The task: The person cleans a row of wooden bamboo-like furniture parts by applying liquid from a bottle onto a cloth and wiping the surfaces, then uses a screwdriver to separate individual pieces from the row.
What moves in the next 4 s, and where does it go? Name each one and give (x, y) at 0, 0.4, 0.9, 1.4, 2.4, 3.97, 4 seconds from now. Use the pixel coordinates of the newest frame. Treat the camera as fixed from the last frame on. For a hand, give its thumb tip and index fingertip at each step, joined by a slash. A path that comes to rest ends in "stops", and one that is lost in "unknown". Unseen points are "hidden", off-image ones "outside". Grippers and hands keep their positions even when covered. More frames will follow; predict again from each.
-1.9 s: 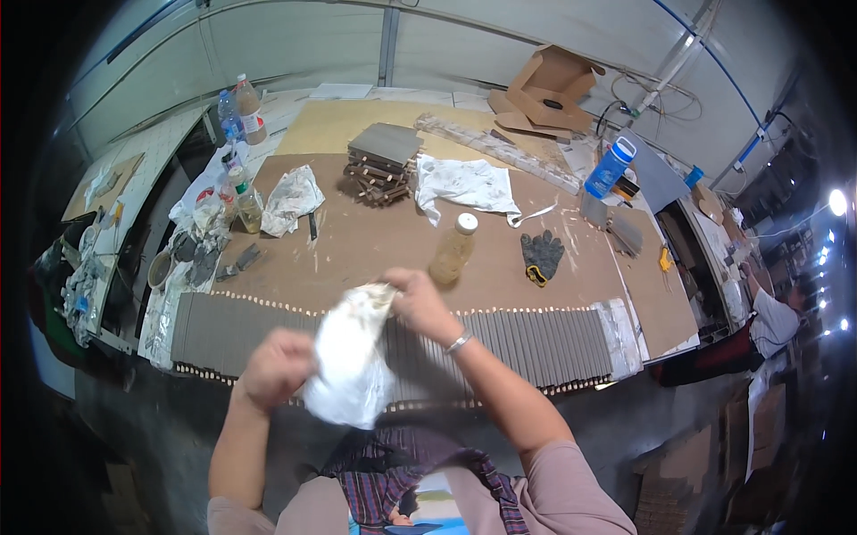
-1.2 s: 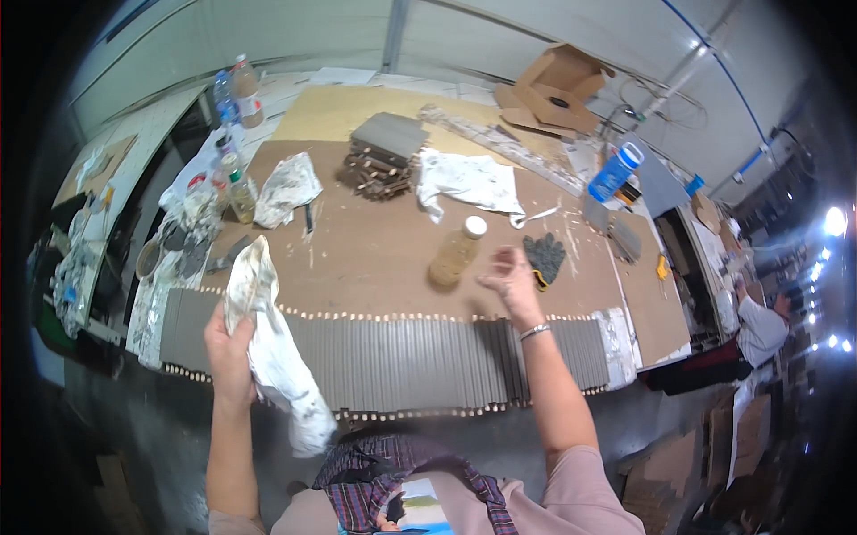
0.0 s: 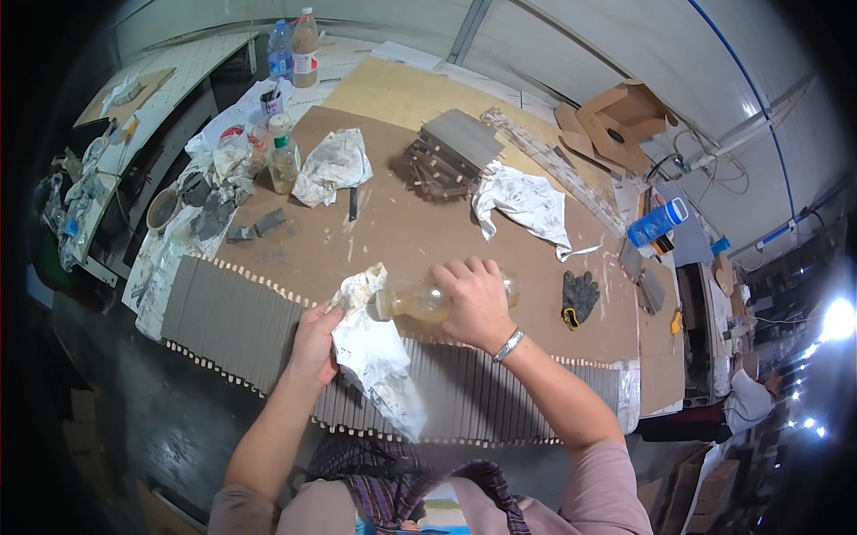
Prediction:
stained white wiping cloth: (375, 348) (377, 353) (364, 362) (336, 372) (318, 352) (310, 312) (310, 302)
white-capped bottle of yellow liquid: (439, 298) (450, 291) (445, 301) (470, 293) stops
left hand: (344, 308)/(361, 294) (352, 314)/(366, 298) (343, 329)/(355, 301) (376, 398)/(399, 389) (404, 388)/(424, 377) (318, 342)/(308, 344) (319, 328)/(308, 327)
right hand: (443, 305)/(435, 279) (459, 292)/(447, 275) (448, 299)/(443, 278) (452, 310)/(466, 274) (467, 339)/(475, 352) (482, 336)/(488, 342) (482, 336)/(487, 342)

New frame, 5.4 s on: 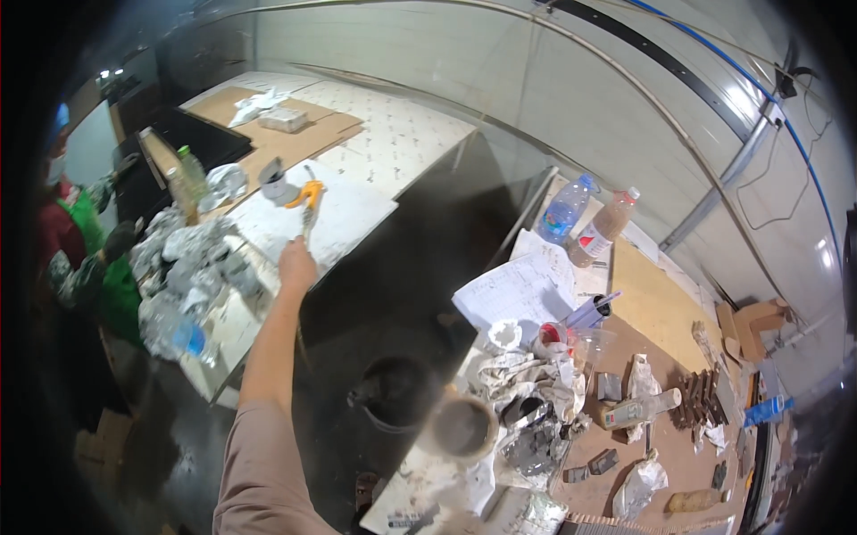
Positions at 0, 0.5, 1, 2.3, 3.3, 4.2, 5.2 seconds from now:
yellow air blow gun with metal nozzle: (309, 197) (331, 205) outside hidden hidden hidden hidden
left hand: (308, 257)/(304, 246) (297, 247)/(300, 252) outside outside outside outside outside

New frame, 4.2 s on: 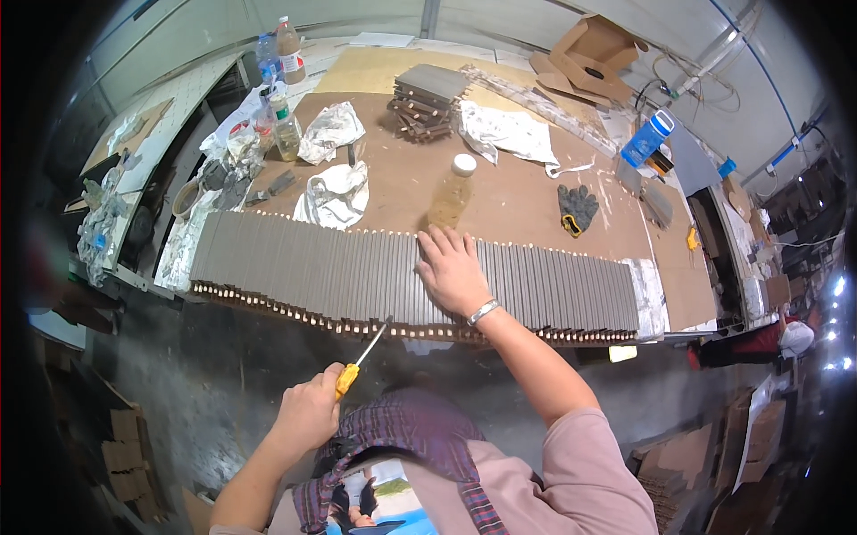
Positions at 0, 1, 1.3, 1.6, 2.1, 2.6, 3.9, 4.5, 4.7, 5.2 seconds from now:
yellow air blow gun with metal nozzle: (348, 377) (416, 370) (431, 368) (422, 380) (378, 372) (468, 405) (568, 379) (568, 375) (556, 370) (559, 386)
left hand: (334, 398)/(335, 366) (398, 392)/(408, 361) (409, 387)/(419, 357) (398, 396)/(403, 363) (373, 400)/(370, 371) (463, 427)/(468, 399) (554, 401)/(557, 374) (556, 396)/(560, 371) (547, 394)/(550, 369) (549, 411)/(554, 383)
right hand: (422, 264)/(426, 234) (500, 280)/(508, 246) (501, 288)/(509, 252) (499, 290)/(510, 253) (495, 281)/(505, 247) (518, 275)/(527, 242) (585, 278)/(588, 249) (583, 283)/(589, 252) (582, 282)/(587, 252) (564, 240)/(554, 226)

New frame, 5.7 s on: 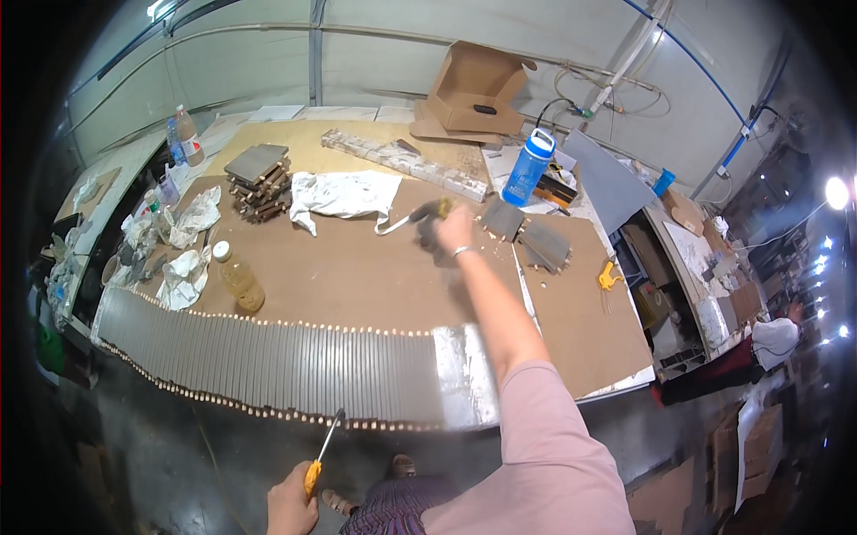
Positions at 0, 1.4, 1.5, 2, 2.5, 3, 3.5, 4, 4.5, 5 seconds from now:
yellow air blow gun with metal nozzle: (313, 473) (277, 477) (291, 481) (289, 479) (264, 477) (234, 465) (209, 462) (175, 426) (140, 424) (121, 404)
dark work glove with yellow cuff: (433, 225) (499, 205) stops
left hand: (313, 492)/(308, 465) (283, 500)/(275, 475) (286, 502)/(279, 476) (293, 504)/(286, 477) (267, 498)/(257, 472) (239, 484)/(229, 460) (210, 477)/(200, 455) (174, 444)/(170, 423) (138, 434)/(134, 414) (121, 416)/(118, 398)
right hand: (435, 221)/(447, 217) (307, 353)/(296, 324) (307, 351)/(296, 323) (317, 344)/(308, 320) (287, 355)/(278, 318) (245, 378)/(235, 340) (258, 368)/(245, 334) (199, 357)/(182, 333) (172, 344)/(160, 312) (118, 325)/(112, 304)

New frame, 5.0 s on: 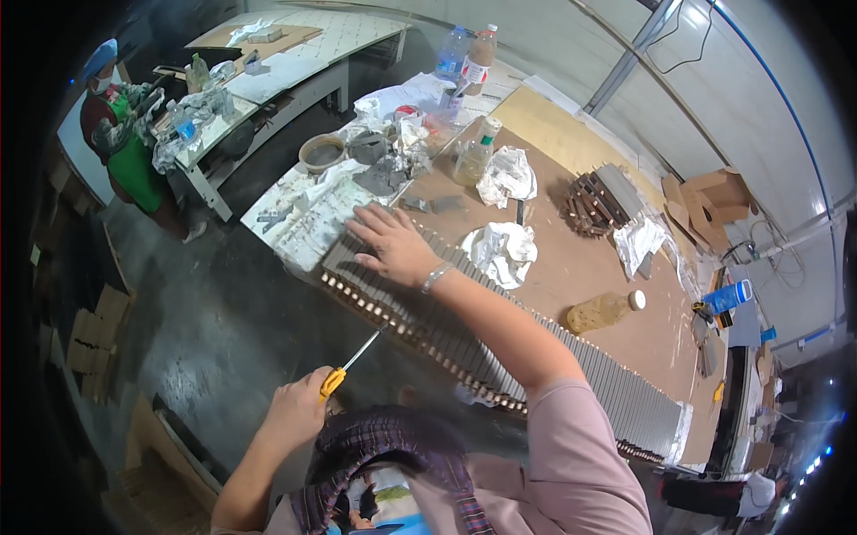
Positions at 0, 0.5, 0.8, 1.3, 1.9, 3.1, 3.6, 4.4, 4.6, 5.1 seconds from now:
stained white wiping cloth: (501, 253) (501, 253) (501, 253) (501, 253) (501, 253) (501, 253) (501, 253) (501, 253) (503, 255) (440, 260)
yellow air blow gun with metal nozzle: (333, 381) (282, 344) (278, 336) (270, 337) (205, 179) (258, 107) (263, 111) (266, 102) stops
left hand: (327, 398)/(327, 370) (278, 356)/(284, 332) (270, 347)/(282, 330) (267, 344)/(281, 328) (215, 188)/(209, 176) (260, 119)/(249, 111) (260, 123)/(249, 113) (427, 203)/(451, 193) (460, 249)/(497, 243) (420, 267)/(456, 256)
right hand: (360, 260)/(353, 223) (357, 259)/(352, 232) (359, 261)/(354, 235) (376, 225)/(383, 196) (390, 231)/(393, 218) (391, 252)/(398, 240) (389, 241)/(393, 232) (340, 257)/(363, 222) (335, 294)/(349, 249) (328, 313)/(324, 278)

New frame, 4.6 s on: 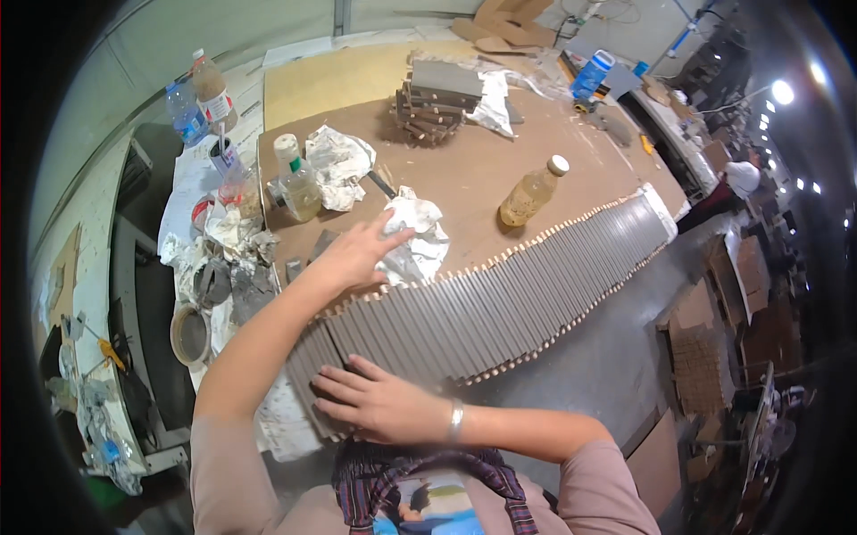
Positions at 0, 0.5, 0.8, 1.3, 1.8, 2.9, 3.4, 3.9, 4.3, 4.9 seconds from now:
stained white wiping cloth: (414, 238) (394, 322) (364, 295) (379, 258) (396, 271) (447, 278) (521, 291) (600, 275) (586, 243) (486, 309)
left hand: (378, 274)/(402, 237) (388, 347)/(401, 305) (370, 328)/(376, 300) (356, 255)/(366, 238) (395, 271)/(394, 268) (455, 293)/(464, 258) (500, 275)/(515, 264) (596, 280)/(597, 251) (604, 291)/(599, 263) (471, 321)/(481, 300)
right hand: (358, 433)/(321, 397) (372, 447)/(335, 433) (367, 440)/(334, 432) (450, 405)/(434, 383) (485, 375)/(467, 343) (497, 344)/(492, 319) (520, 382)/(514, 362) (589, 273)/(581, 245) (612, 246)/(601, 239) (554, 350)/(538, 343)

